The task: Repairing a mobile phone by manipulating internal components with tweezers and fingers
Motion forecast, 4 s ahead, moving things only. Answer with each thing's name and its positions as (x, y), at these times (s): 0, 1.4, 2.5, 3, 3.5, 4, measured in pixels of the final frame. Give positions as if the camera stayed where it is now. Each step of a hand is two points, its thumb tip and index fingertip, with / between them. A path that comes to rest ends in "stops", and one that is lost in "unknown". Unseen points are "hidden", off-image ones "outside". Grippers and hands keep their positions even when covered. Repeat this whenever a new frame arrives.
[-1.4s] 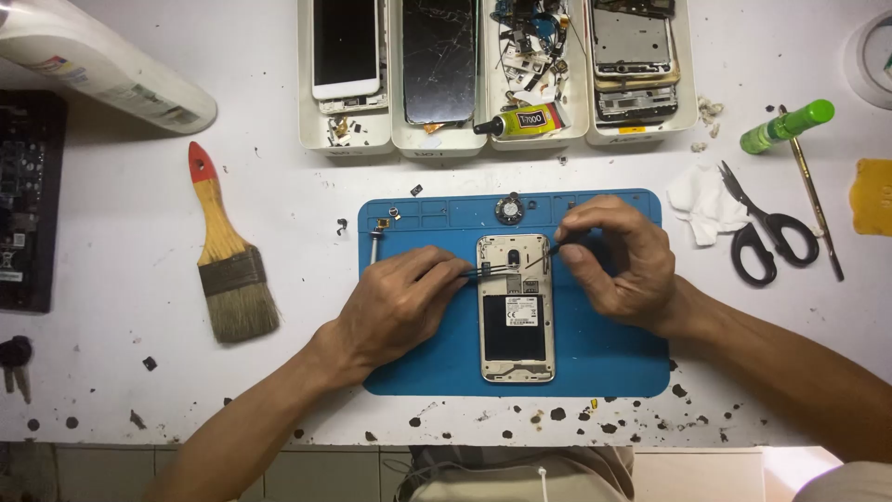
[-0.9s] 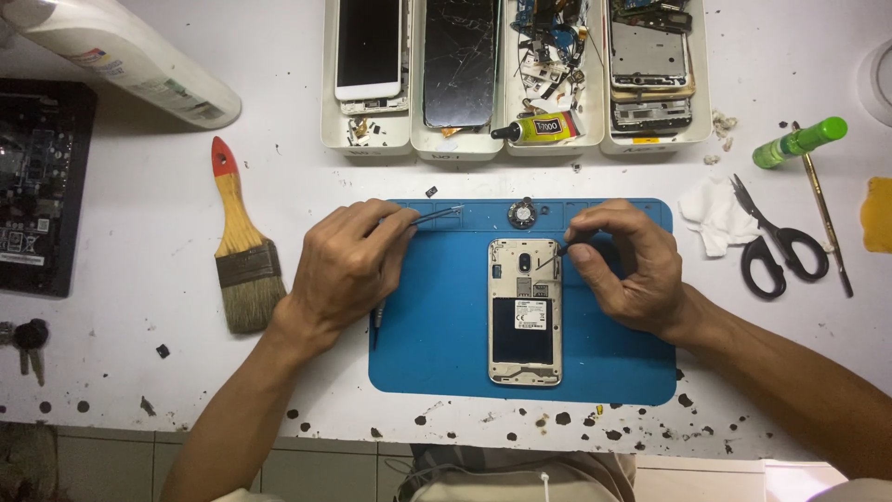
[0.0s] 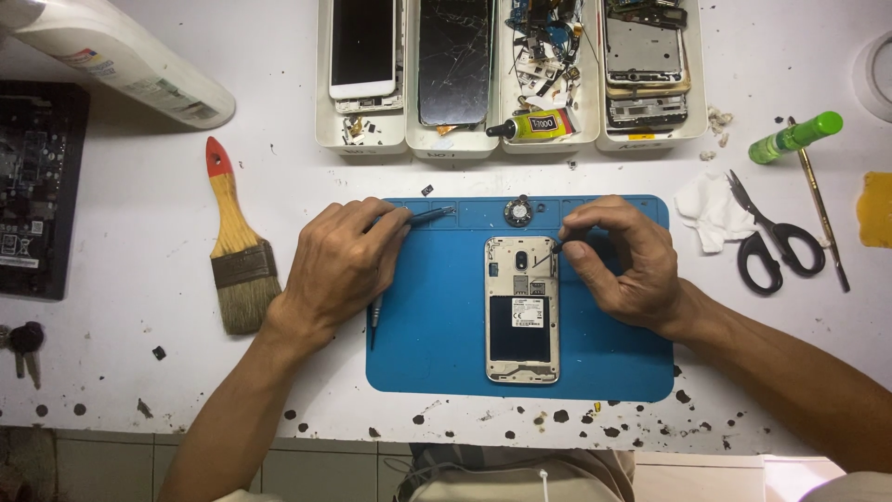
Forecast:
black tweezers: (415, 219) (456, 260) (450, 343) stops
thin small metal strip: (545, 258) (549, 213) (548, 221) (540, 216) (554, 214) (544, 213)
left hand: (404, 221)/(408, 218) (455, 277)/(463, 261) (515, 276)/(517, 234) (518, 275)/(521, 230) (512, 267)/(518, 228) (509, 265)/(518, 229)
right hand: (576, 245)/(571, 221) (578, 216)/(568, 208) (576, 228)/(568, 223) (568, 220)/(562, 218) (583, 222)/(576, 217) (575, 220)/(570, 217)

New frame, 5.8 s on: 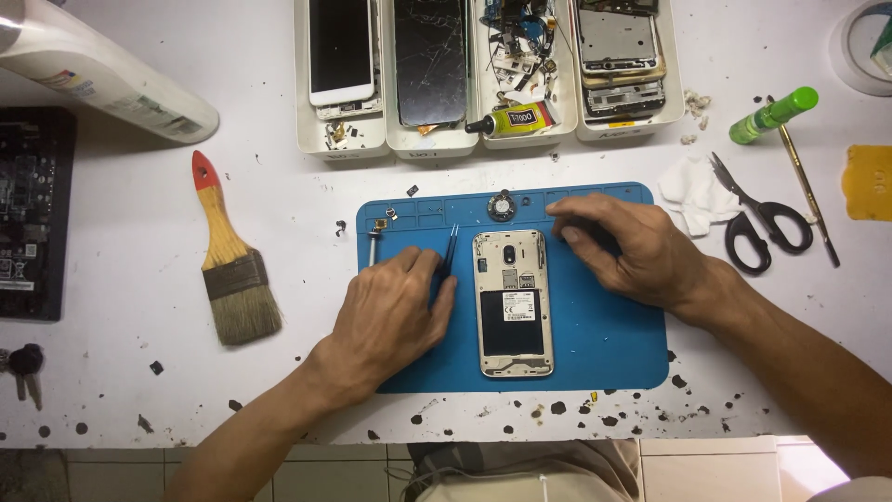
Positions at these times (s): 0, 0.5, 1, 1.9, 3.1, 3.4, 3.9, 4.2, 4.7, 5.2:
black tweezers: (446, 262) (444, 254) (455, 285) (406, 296) (449, 290) (444, 290) stops
silver precision screwdriver: (372, 252) (372, 252) (372, 252) (339, 253) (346, 260) stops
thin small metal strip: hidden hidden hidden hidden (490, 285) (483, 285) (478, 285) (478, 285) (470, 291) hidden
left hand: (453, 280)/(437, 272) (428, 260)/(440, 249) (439, 286)/(446, 278) (387, 302)/(394, 296) (440, 291)/(446, 287) (433, 290)/(438, 290) stops
right hand: (568, 228)/(552, 209) (570, 223)/(555, 202) (567, 221)/(553, 201) (567, 218)/(553, 196) (494, 259)/(492, 257) (493, 262)/(490, 262) (488, 270)/(484, 268) (487, 273)/(483, 273) (473, 285)/(471, 286) (474, 297)/(462, 295)

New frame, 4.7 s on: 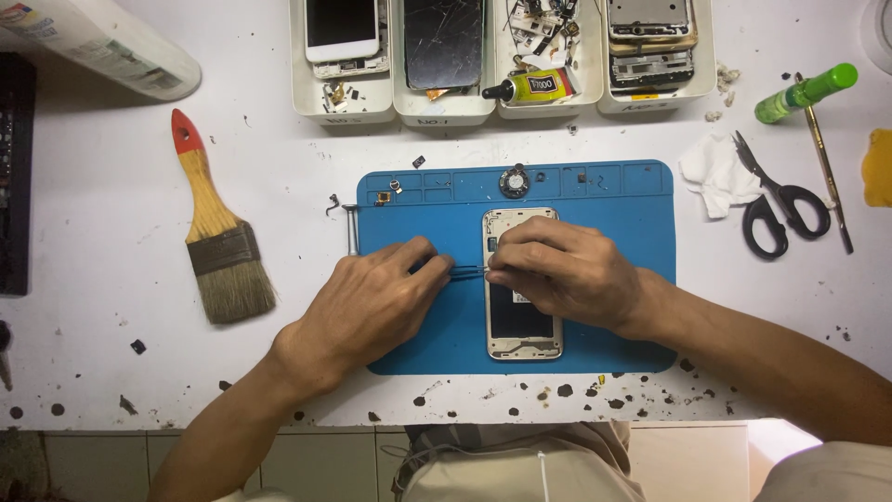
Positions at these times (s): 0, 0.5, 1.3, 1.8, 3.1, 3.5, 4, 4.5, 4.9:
left hand: (440, 272)/(444, 274) (439, 273)/(444, 272) (441, 274)/(444, 275) (441, 271)/(444, 277) (440, 271)/(443, 277) (441, 270)/(442, 274) (439, 273)/(435, 277) (438, 277)/(438, 274) (499, 275)/(509, 268)
right hand: (490, 265)/(488, 265) (491, 277)/(479, 275) (487, 285)/(475, 277) (489, 275)/(479, 273) (492, 272)/(488, 267) (494, 269)/(490, 267) (495, 274)/(485, 277) (488, 268)/(471, 265) (496, 268)/(484, 262)

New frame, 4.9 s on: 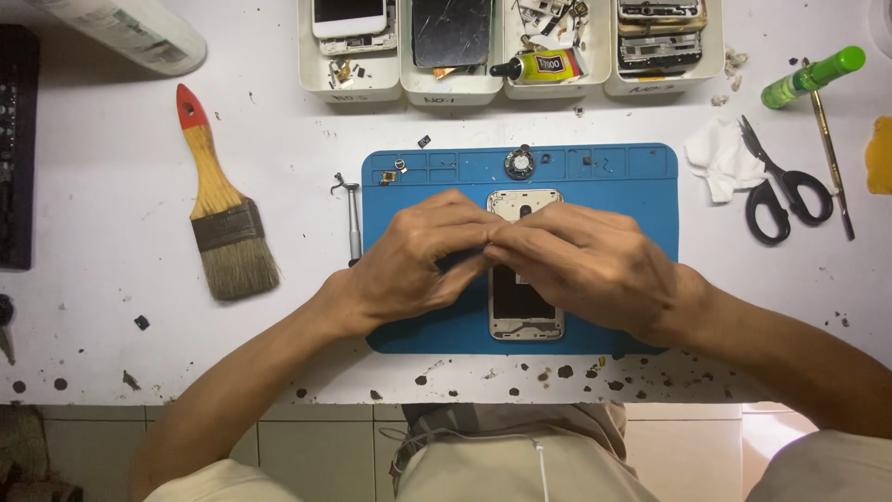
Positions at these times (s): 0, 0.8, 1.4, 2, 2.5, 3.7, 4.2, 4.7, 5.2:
black tweezers: (453, 259) (457, 269) (438, 251) (466, 251) (464, 237) (462, 246) stops
left hand: (504, 251)/(514, 244) (500, 253)/(506, 261) (445, 257)/(447, 223) (449, 247)/(456, 252) (445, 240)/(458, 238) (442, 247)/(449, 245) stops
right hand: (502, 244)/(490, 237) (505, 252)/(504, 258) (495, 249)/(489, 249) (494, 255)/(489, 250) (495, 256)/(490, 252) (506, 245)/(508, 242) (501, 249)/(501, 250) stops

